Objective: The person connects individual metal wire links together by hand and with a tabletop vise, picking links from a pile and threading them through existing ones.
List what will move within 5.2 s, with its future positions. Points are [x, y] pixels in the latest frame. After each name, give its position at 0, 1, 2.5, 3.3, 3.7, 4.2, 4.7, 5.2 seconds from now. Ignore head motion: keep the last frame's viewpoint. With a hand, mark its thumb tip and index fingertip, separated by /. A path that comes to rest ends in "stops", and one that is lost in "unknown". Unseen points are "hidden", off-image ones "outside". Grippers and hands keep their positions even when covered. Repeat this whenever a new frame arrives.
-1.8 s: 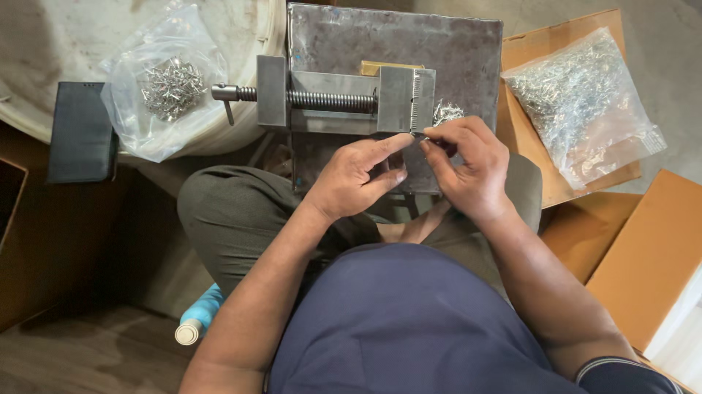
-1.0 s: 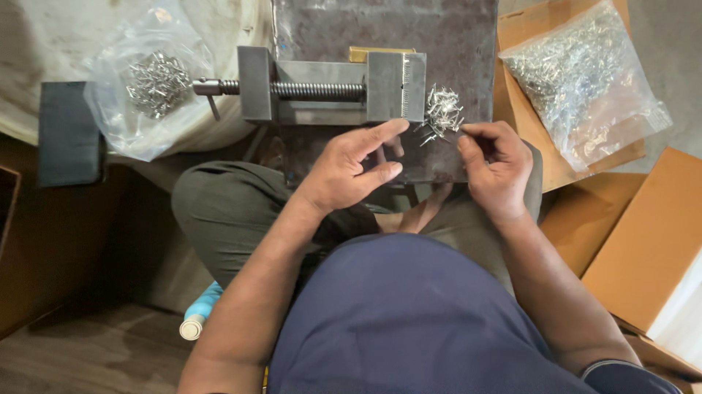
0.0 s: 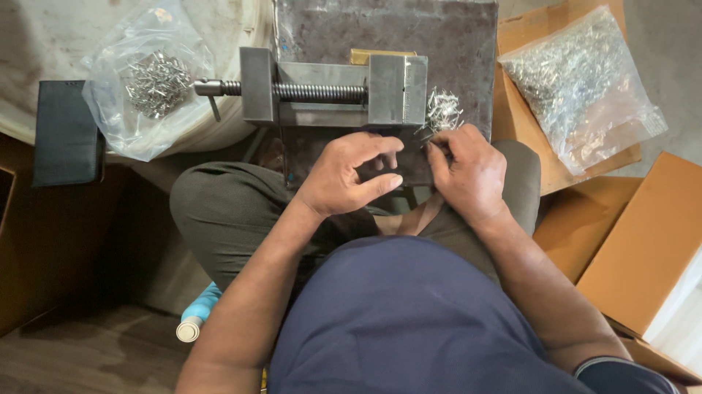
single metal wire link: [430, 140] [399, 159] [405, 120] [403, 122] hidden hidden hidden hidden
left hand: [397, 183]/[401, 150] [395, 169]/[395, 162] [397, 172]/[394, 146] [397, 173]/[404, 127] [396, 172]/[404, 128] [297, 157]/[301, 160] [181, 64]/[213, 71] [227, 105]/[227, 91]
right hand: [423, 138]/[430, 133] [394, 156]/[397, 145] [413, 121]/[418, 118] [409, 123]/[411, 113] [441, 146]/[443, 140] [447, 163]/[449, 152] [444, 168]/[447, 159] [444, 170]/[447, 160]

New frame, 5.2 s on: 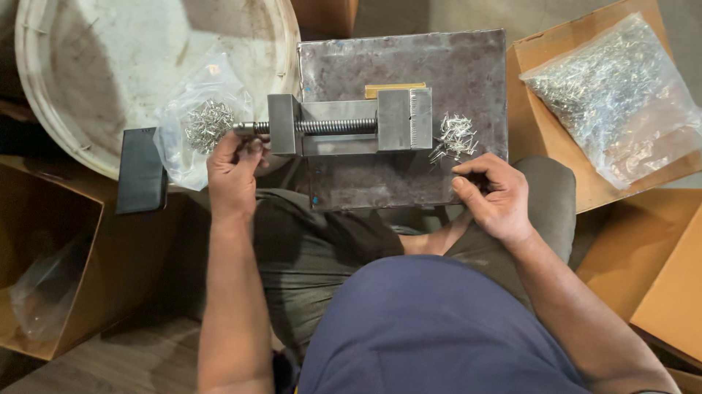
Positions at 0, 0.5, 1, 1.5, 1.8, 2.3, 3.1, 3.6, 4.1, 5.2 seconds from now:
left hand: [259, 143]/[259, 131] [213, 113]/[248, 109] [214, 112]/[244, 106] [218, 114]/[241, 113] [222, 110]/[242, 111] [221, 112]/[246, 111] [228, 111]/[247, 114] [232, 110]/[246, 110] [240, 108]/[248, 104] [229, 138]/[225, 129]
right hand: [456, 181]/[458, 171] [455, 177]/[457, 169] [407, 166]/[415, 114] [397, 158]/[402, 111] [397, 156]/[402, 110] [395, 160]/[394, 113] [396, 152]/[395, 116] [397, 148]/[398, 116] [401, 150]/[406, 109] [465, 151]/[470, 133]

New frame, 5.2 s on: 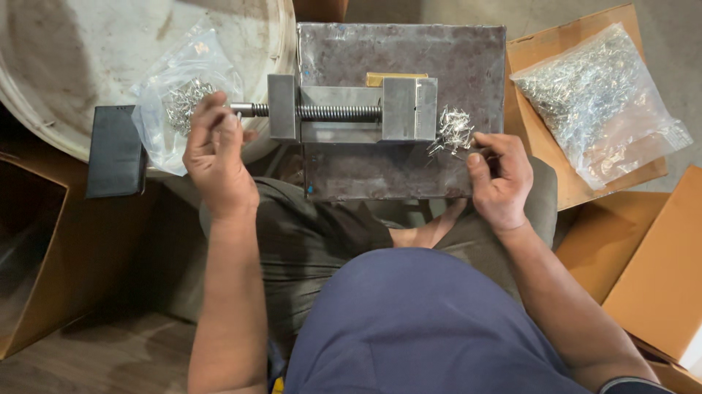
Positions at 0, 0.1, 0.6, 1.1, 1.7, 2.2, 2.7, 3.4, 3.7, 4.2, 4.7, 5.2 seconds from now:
brass bar: [395, 77] [395, 77] [395, 77] [395, 77] [395, 77] [395, 77] [395, 77] [390, 84] [399, 83] [405, 72] [489, 63] hidden
steel vise screw with T-handle: [241, 109] [240, 111] [249, 117] [249, 115] [247, 116] [245, 126] [254, 112] [243, 116] [239, 120] [237, 114] stops
left hand: [231, 122]/[227, 113] [240, 131]/[224, 114] [233, 88]/[238, 81] [264, 89]/[259, 113] [258, 90]/[255, 113] [257, 108]/[254, 129] [262, 94]/[264, 105] [255, 97]/[249, 115] [256, 97]/[248, 118] [256, 80]/[225, 67] [448, 129]/[404, 69] [444, 130]/[397, 69]
right hand: [471, 152]/[478, 135] [469, 154]/[477, 137] [475, 128]/[476, 113] [344, 121]/[356, 43] [368, 146]/[325, 96] [369, 156]/[329, 111] [385, 65]/[390, 46] [394, 87]/[395, 70] [398, 79]/[393, 64] [406, 87]/[403, 60] [523, 10]/[496, 10] outside/[484, 63]

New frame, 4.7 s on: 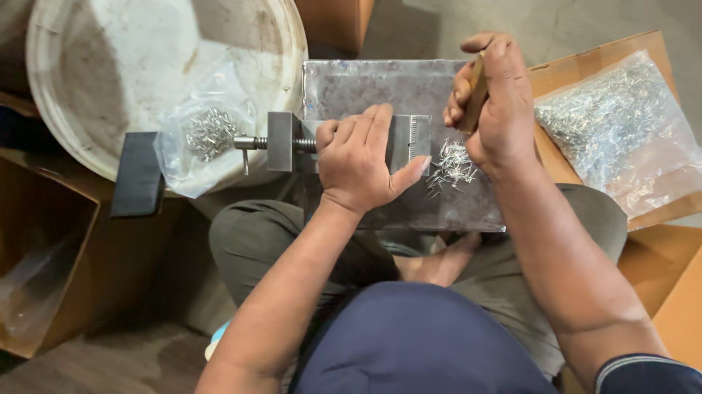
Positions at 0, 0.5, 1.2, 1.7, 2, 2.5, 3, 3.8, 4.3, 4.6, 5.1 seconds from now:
left hand: [430, 160]/[386, 105] [427, 161]/[381, 105] [430, 173]/[373, 103] [432, 176]/[374, 103] [432, 181]/[373, 105] [428, 180]/[371, 106] [427, 180]/[373, 104] [427, 179]/[375, 105] [430, 183]/[376, 112] stops
right hand: [498, 47]/[474, 47] [459, 39]/[451, 102] [461, 49]/[448, 99] [434, 71]/[430, 113] [426, 90]/[424, 125] [440, 97]/[435, 134] [450, 119]/[436, 149] [443, 124]/[432, 153] [463, 112]/[445, 140] [438, 103]/[428, 136] [464, 64]/[444, 109]

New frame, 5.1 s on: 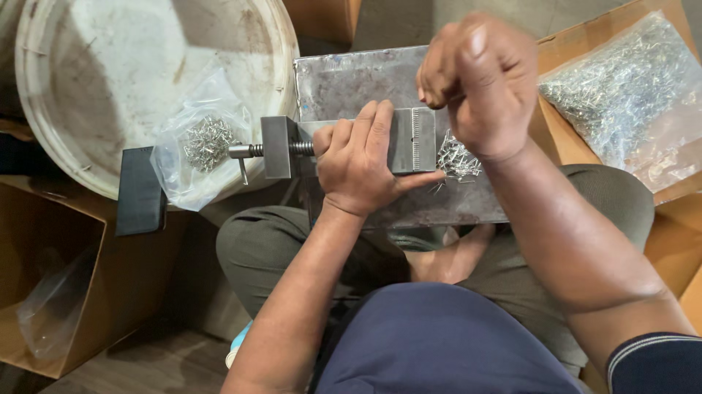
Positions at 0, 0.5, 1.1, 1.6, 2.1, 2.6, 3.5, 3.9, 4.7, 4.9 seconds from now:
brass bar: hidden [419, 110] [407, 14] [363, 95] [394, 88] stops
steel vise screw with T-handle: [240, 152] [240, 152] [240, 152] [240, 152] [258, 141] [268, 134] [280, 134] [281, 134] [260, 132] [262, 132]
left hand: [445, 175]/[383, 102] [445, 175]/[382, 100] [438, 178]/[378, 107] [437, 167]/[375, 108] [246, 128]/[237, 124] [268, 134]/[269, 134] [279, 118]/[289, 132] [267, 105]/[252, 91] [250, 126]/[267, 130] [251, 125]/[271, 134]
right hand: [477, 40]/[455, 93] [454, 48]/[437, 89] [362, 7]/[383, 30] [346, 91]/[341, 71] [451, 175]/[477, 93] [453, 165]/[485, 70] [449, 161]/[478, 76] [445, 164]/[471, 79] [430, 163]/[459, 73] [432, 163]/[462, 71]

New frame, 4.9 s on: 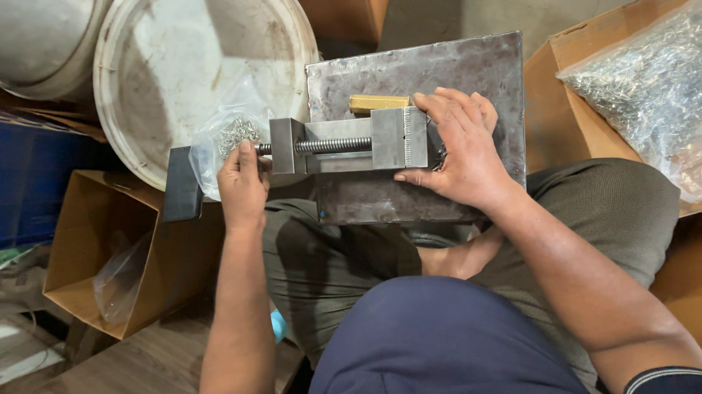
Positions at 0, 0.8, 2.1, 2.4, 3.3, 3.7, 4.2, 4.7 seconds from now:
small bunch of metal wire links: [408, 137] [408, 137] [421, 178] [430, 177] [269, 172] hidden hidden hidden
left hand: [244, 144]/[264, 150] [308, 225]/[338, 217] [390, 160]/[415, 158] [405, 160]/[421, 157] [252, 160]/[262, 159] [215, 118]/[233, 124] [197, 194]/[207, 196] [368, 207]/[359, 232]
right hand: [397, 179]/[418, 93] [398, 197]/[402, 101] [425, 196]/[425, 159] [454, 204]/[456, 179] [454, 201]/[461, 185] [447, 201]/[454, 188] [469, 174]/[469, 160] [461, 174]/[468, 155]

